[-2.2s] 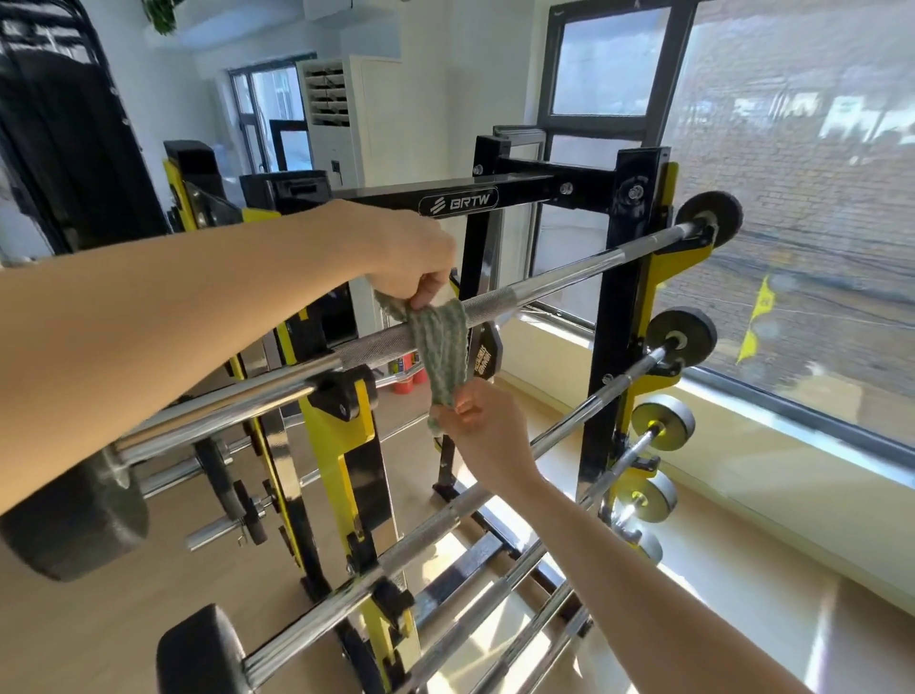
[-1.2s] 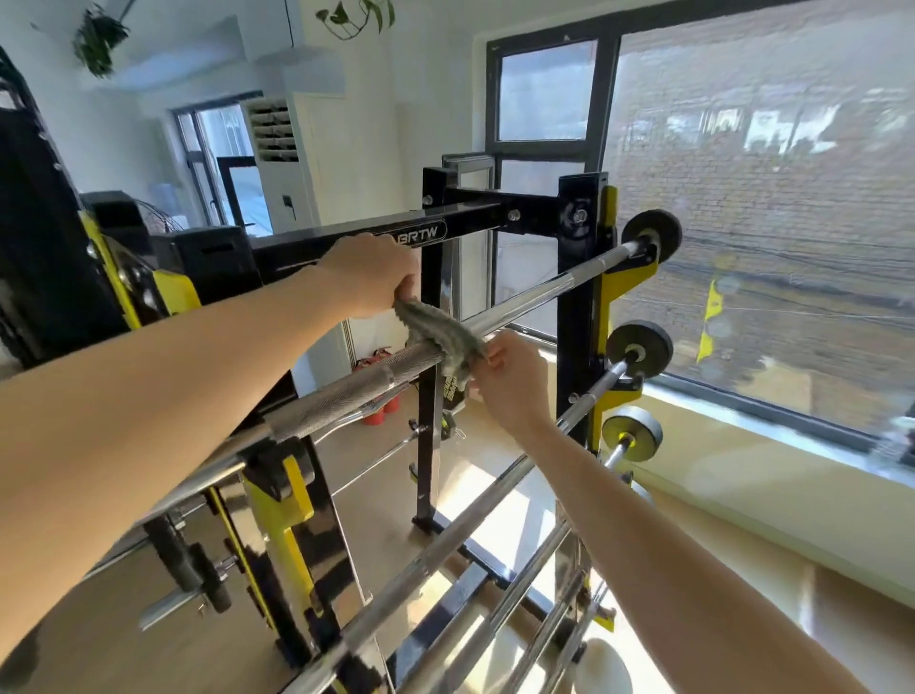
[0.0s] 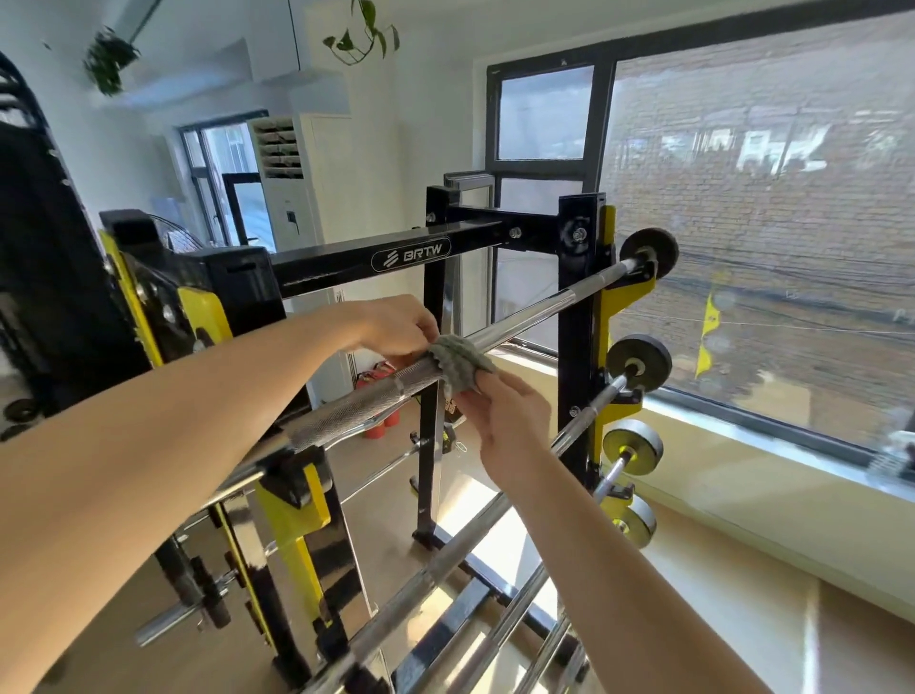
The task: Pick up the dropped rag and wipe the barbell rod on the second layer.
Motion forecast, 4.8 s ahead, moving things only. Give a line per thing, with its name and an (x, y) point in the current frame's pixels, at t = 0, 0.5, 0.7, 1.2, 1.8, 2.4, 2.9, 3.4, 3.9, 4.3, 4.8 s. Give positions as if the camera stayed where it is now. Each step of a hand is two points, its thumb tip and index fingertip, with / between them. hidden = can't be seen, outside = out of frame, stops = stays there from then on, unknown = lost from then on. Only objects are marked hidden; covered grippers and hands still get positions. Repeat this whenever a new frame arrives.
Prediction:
gray-green striped rag: (457, 361) (417, 401) (388, 402) (452, 357) (408, 387) (382, 405) (538, 502) (633, 544) (606, 524) (557, 513) (540, 471)
left hand: (422, 350)/(434, 358) (437, 369)/(405, 367) (411, 388)/(385, 374) (455, 339)/(428, 345) (409, 366)/(402, 362) (404, 390)/(391, 382) (569, 447)/(575, 444) (641, 580)/(628, 523) (579, 490)/(576, 506) (531, 461)/(526, 479) (540, 482)/(523, 466)
right hand: (474, 376)/(476, 367) (395, 439)/(413, 433) (384, 458)/(396, 445) (474, 369)/(484, 356) (423, 415)/(430, 405) (424, 409)/(432, 401) (564, 509)/(569, 490) (645, 520)/(642, 517) (624, 527)/(606, 492) (569, 456)/(573, 464) (539, 442)/(540, 445)

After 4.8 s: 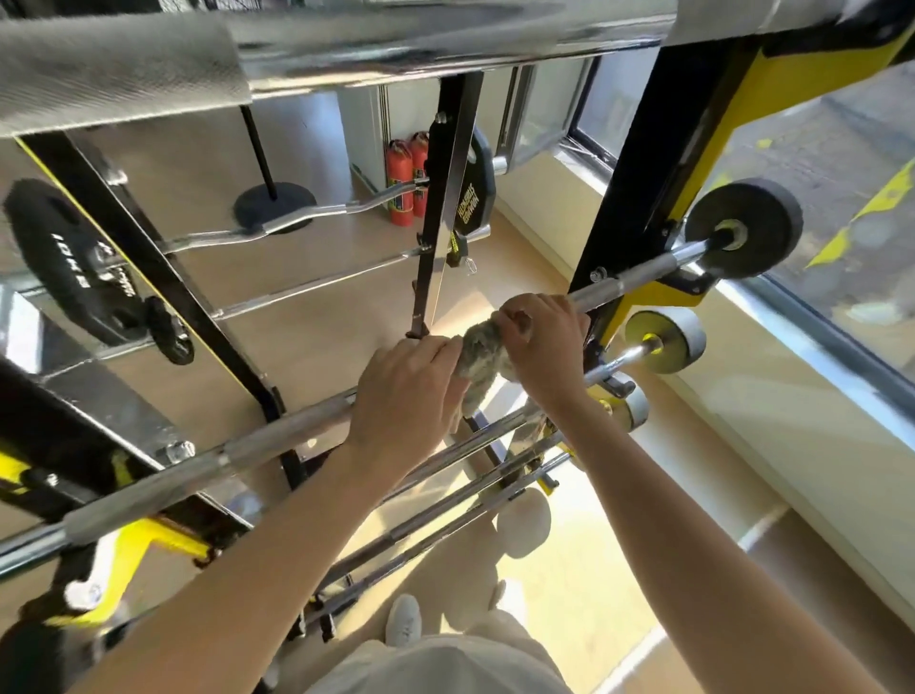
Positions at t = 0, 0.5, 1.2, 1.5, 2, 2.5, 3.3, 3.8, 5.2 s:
gray-green striped rag: (480, 355) (468, 359) (571, 313) (548, 330) (494, 336) (482, 350) (578, 303) (621, 287) (684, 261)
left hand: (466, 374)/(457, 340) (451, 316)/(431, 340) (553, 314)/(550, 298) (529, 335)/(525, 312) (393, 399)/(390, 380) (485, 361)/(468, 335) (557, 304)/(534, 307) (612, 282)/(594, 291) (668, 266)/(679, 239)
right hand: (500, 312)/(503, 315) (495, 337)/(491, 310) (567, 318)/(562, 293) (537, 328)/(538, 309) (431, 381)/(431, 377) (509, 342)/(485, 322) (550, 326)/(560, 304) (602, 309)/(588, 296) (665, 282)/(669, 261)

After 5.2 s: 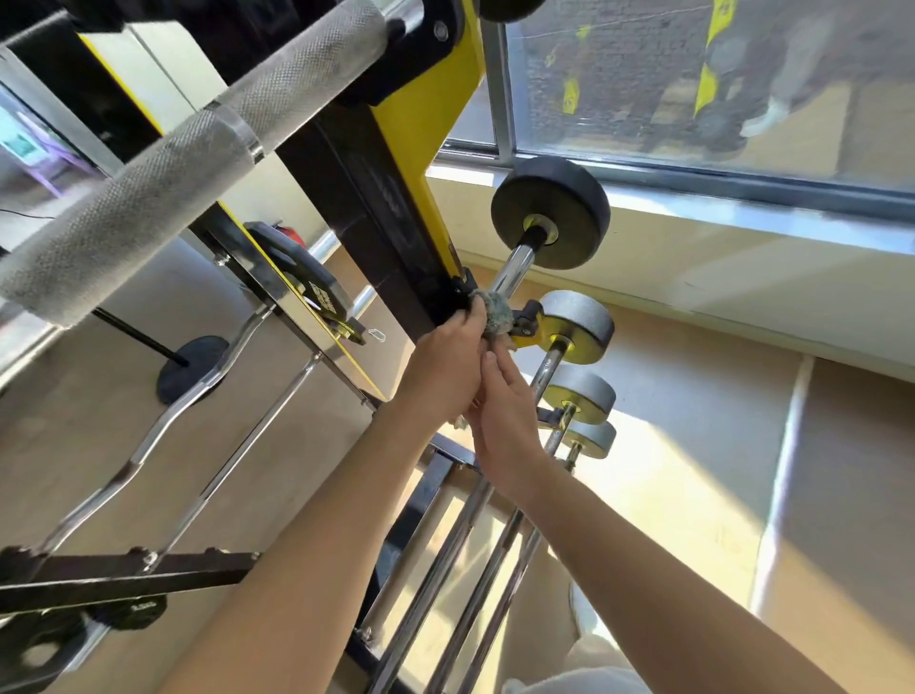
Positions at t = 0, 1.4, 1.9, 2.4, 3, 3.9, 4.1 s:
gray-green striped rag: (493, 315) (465, 359) (438, 386) (444, 384) (436, 411) (429, 446) (409, 439)
left hand: (480, 331)/(479, 288) (470, 326)/(462, 329) (406, 373)/(413, 370) (431, 320)/(478, 357) (419, 398)/(424, 387) (382, 417)/(396, 412) (366, 425)/(375, 418)
right hand: (485, 354)/(477, 325) (483, 363)/(472, 366) unknown

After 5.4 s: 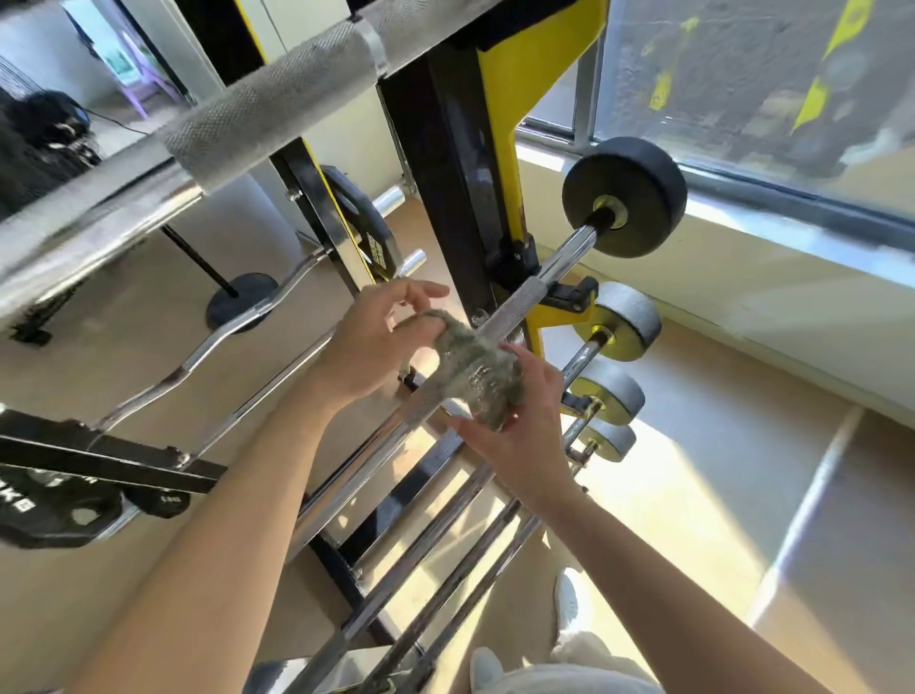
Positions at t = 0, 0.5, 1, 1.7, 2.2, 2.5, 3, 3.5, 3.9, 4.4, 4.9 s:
gray-green striped rag: (478, 369) (465, 385) (472, 376) (495, 311) (498, 314) (564, 348) (527, 353) (527, 315) (493, 284) (486, 301) (471, 347)
left hand: (444, 317)/(430, 324) (441, 352)/(449, 332) (448, 346)/(452, 336) (450, 283)/(452, 276) (456, 307)/(450, 301) (466, 308)/(470, 315) (483, 332)/(491, 356) (513, 280)/(513, 262) (483, 245)/(483, 229) (478, 279)/(479, 267) (451, 327)/(453, 318)
right hand: (454, 418)/(493, 352) (504, 426)/(504, 425) (512, 417)/(515, 418) (534, 328)/(531, 344) (532, 321)/(527, 337) (601, 357)/(599, 352) (535, 341)/(506, 334) (556, 312)/(558, 313) (536, 318)/(534, 318) (531, 325)/(532, 327) (520, 351)/(527, 363)

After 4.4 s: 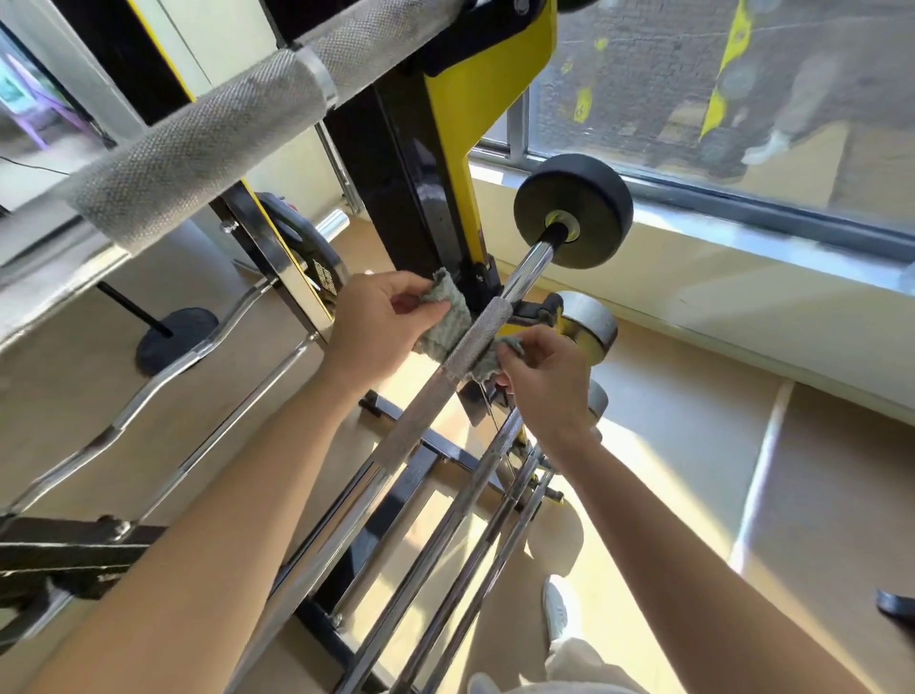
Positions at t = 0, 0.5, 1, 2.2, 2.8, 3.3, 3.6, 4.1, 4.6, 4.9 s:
gray-green striped rag: (455, 329) (445, 379) (444, 408) (376, 425) (380, 406) (401, 412) (343, 492) outside outside outside
left hand: (444, 308)/(444, 295) (420, 360)/(422, 350) (434, 394)/(438, 386) (376, 416)/(384, 408) (378, 363)/(400, 349) (381, 422)/(368, 427) (328, 488)/(319, 491) outside outside outside
right hand: (502, 349)/(503, 351) (496, 379)/(505, 391) (477, 407)/(481, 414) (434, 465)/(434, 463) (424, 437)/(429, 367) (435, 410)/(418, 377) (389, 498)/(364, 469) outside outside outside

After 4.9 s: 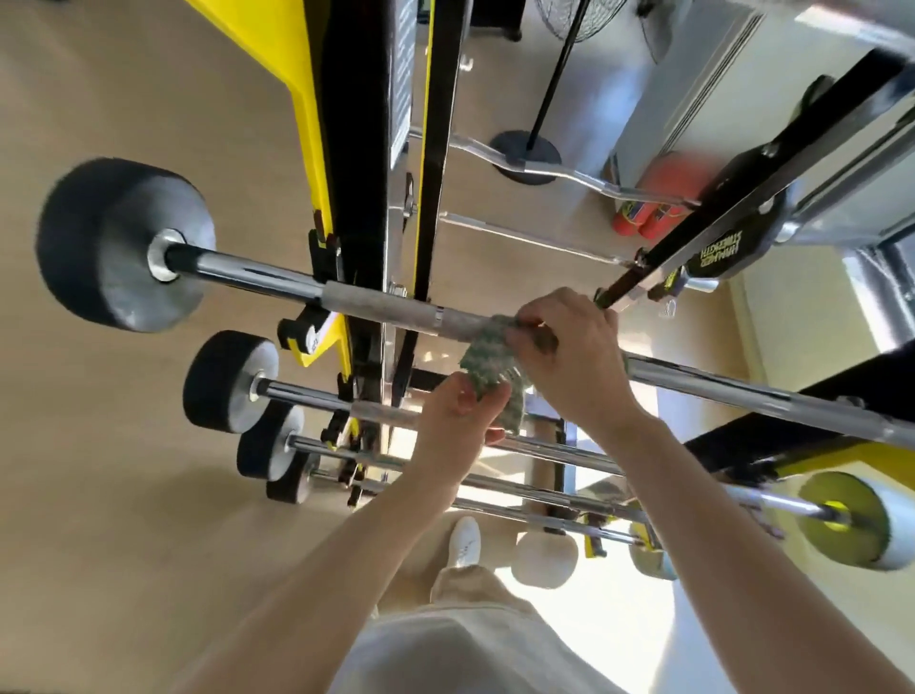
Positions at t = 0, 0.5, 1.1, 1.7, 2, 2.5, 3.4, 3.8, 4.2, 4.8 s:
gray-green striped rag: (493, 366) (422, 362) (370, 323) (330, 292) (376, 301) (432, 324) (494, 357) (472, 338) (481, 349) (484, 325)
left hand: (508, 389)/(499, 391) (453, 374)/(444, 393) (396, 370)/(384, 392) (335, 284)/(369, 279) (361, 289)/(403, 287) (450, 337)/(454, 331) (456, 383)/(436, 364) (444, 350)/(450, 364) (465, 396)/(467, 415) (453, 367)/(463, 390)
right hand: (510, 329)/(520, 312) (395, 326)/(408, 290) (370, 320)/(391, 289) (367, 319)/(345, 276) (413, 333)/(396, 282) (467, 342)/(457, 302) (520, 315)/(511, 312) (484, 264)/(471, 269) (481, 292)/(460, 301) (510, 254)/(472, 256)

